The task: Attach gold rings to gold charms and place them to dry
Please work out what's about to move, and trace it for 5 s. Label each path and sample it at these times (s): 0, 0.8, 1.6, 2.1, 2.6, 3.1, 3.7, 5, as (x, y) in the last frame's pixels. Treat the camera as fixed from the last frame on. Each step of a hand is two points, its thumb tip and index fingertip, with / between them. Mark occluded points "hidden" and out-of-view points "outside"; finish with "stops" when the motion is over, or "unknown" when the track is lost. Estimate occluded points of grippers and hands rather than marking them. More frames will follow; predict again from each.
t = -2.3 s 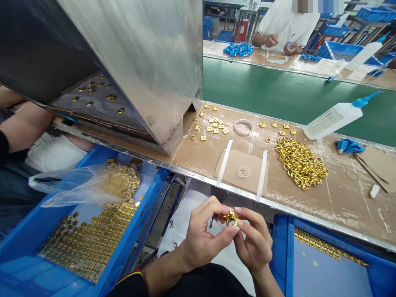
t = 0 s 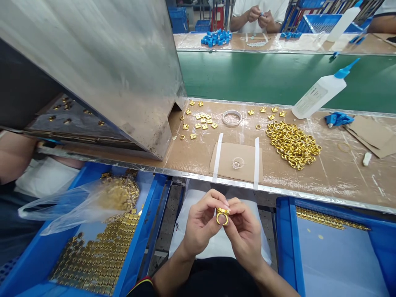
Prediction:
gold ring with square charm: (222, 216) (220, 221) (218, 225) (207, 225) (207, 219) (208, 225) (218, 214) (206, 234)
left hand: (226, 219)/(229, 215) (225, 224)/(229, 221) (224, 226)/(225, 220) (209, 226)/(211, 225) (207, 219)/(214, 218) (216, 222)/(210, 228) (219, 222)/(220, 202) (187, 189)/(231, 193)
right hand: (224, 217)/(224, 217) (227, 219)/(222, 218) (226, 221)/(220, 221) (200, 240)/(199, 204) (200, 223)/(197, 199) (202, 228)/(200, 202) (223, 220)/(217, 219) (209, 240)/(213, 256)

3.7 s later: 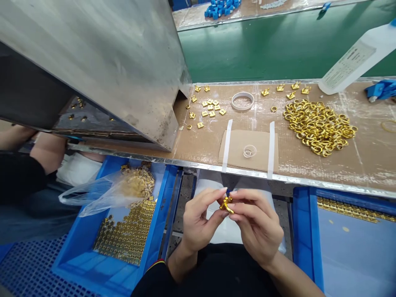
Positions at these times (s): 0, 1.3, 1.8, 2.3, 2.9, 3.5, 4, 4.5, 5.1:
gold ring with square charm: (226, 205) (215, 223) (215, 231) (214, 231) (211, 232) stops
left hand: (229, 213)/(229, 193) (192, 179)/(240, 183) (196, 186)/(254, 212) (188, 192)/(249, 221) (190, 186)/(248, 223) (191, 189)/(257, 231) unknown
right hand: (232, 211)/(226, 210) (218, 230)/(223, 244) (219, 228)/(219, 250) (219, 228)/(218, 250) (214, 238)/(216, 247) (217, 233)/(215, 252) (220, 229)/(214, 254) (220, 231)/(210, 249) (217, 228)/(214, 248)

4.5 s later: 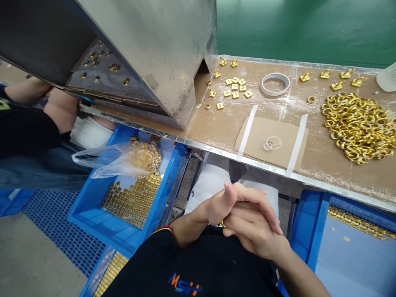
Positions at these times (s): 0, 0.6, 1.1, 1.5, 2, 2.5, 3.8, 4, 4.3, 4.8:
gold ring with square charm: (223, 223) (222, 221) (223, 215) (223, 207) (224, 207) (243, 186) (229, 195) (229, 198) stops
left hand: (231, 176)/(278, 235) (226, 177)/(266, 225) (222, 166)/(272, 218) (221, 160)/(262, 203) (221, 160)/(260, 196) (232, 174)/(249, 171) (217, 149)/(258, 182) (219, 152)/(263, 191) (216, 156)/(257, 194) (217, 158)/(254, 195)
right hand: (230, 218)/(217, 233) (228, 215)/(222, 232) (228, 210)/(224, 229) (226, 205)/(227, 222) (226, 206)/(227, 219) (249, 187)/(239, 202) (232, 193)/(225, 210) (232, 196)/(224, 212) stops

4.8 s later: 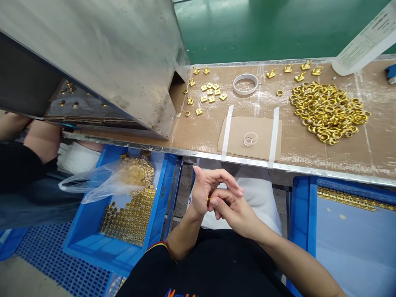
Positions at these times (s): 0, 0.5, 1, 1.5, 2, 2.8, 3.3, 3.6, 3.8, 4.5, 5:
gold ring with square charm: (209, 201) (210, 198) (210, 202) (210, 204) (211, 197) (227, 178) (227, 180) (227, 181) (227, 180) (232, 178) (247, 189)
left hand: (193, 163)/(235, 192) (191, 163)/(243, 188) (193, 164)/(246, 195) (186, 165)/(249, 196) (198, 151)/(243, 189) (229, 185)/(236, 171) (228, 189)/(232, 170) (227, 190)/(232, 170) (227, 190)/(230, 170) (230, 176)/(233, 174) (250, 198)/(249, 187)
right hand: (211, 198)/(211, 214) (211, 197)/(211, 212) (212, 200)/(210, 215) (213, 202)/(211, 215) (213, 196)/(212, 210) (235, 171)/(229, 189) (235, 177)/(234, 177) (234, 179)/(230, 178) (233, 181)/(230, 180) (234, 179)/(229, 180) (240, 190)/(241, 192)

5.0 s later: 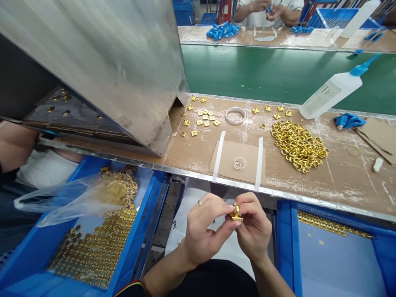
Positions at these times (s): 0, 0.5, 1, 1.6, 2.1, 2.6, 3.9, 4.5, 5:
gold ring with square charm: (236, 214) (238, 222) (243, 229) (245, 228) (245, 226) (249, 225) (223, 231) (224, 230) (219, 230)
left hand: (240, 224)/(239, 212) (244, 233)/(242, 213) (252, 248)/(248, 216) (257, 246)/(252, 215) (256, 246)/(250, 214) (260, 248)/(252, 214) (225, 243)/(231, 221) (229, 244)/(224, 230) (221, 239)/(218, 234)
right hand: (230, 214)/(231, 216) (233, 224)/(232, 224) (245, 239)/(237, 232) (246, 236)/(242, 232) (246, 229)/(244, 229) (253, 238)/(248, 230) (230, 224)/(220, 232) (228, 228)/(223, 231) (225, 235)/(222, 239)

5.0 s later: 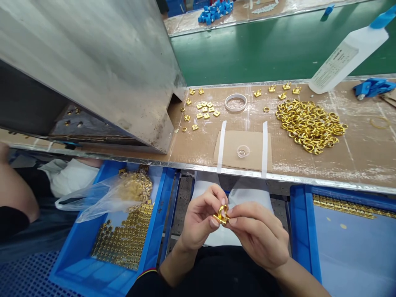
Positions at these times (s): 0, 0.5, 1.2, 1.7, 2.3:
gold ring with square charm: (222, 215) (219, 215) (216, 211) (211, 207) (206, 208)
left hand: (221, 224)/(221, 220) (217, 219)/(217, 220) (211, 207)/(214, 216) (212, 204)/(215, 212) (203, 198)/(210, 213)
right hand: (228, 220)/(224, 224) (226, 221)/(223, 227) (219, 214)/(219, 197) (218, 205)/(211, 201) (212, 204)/(208, 213)

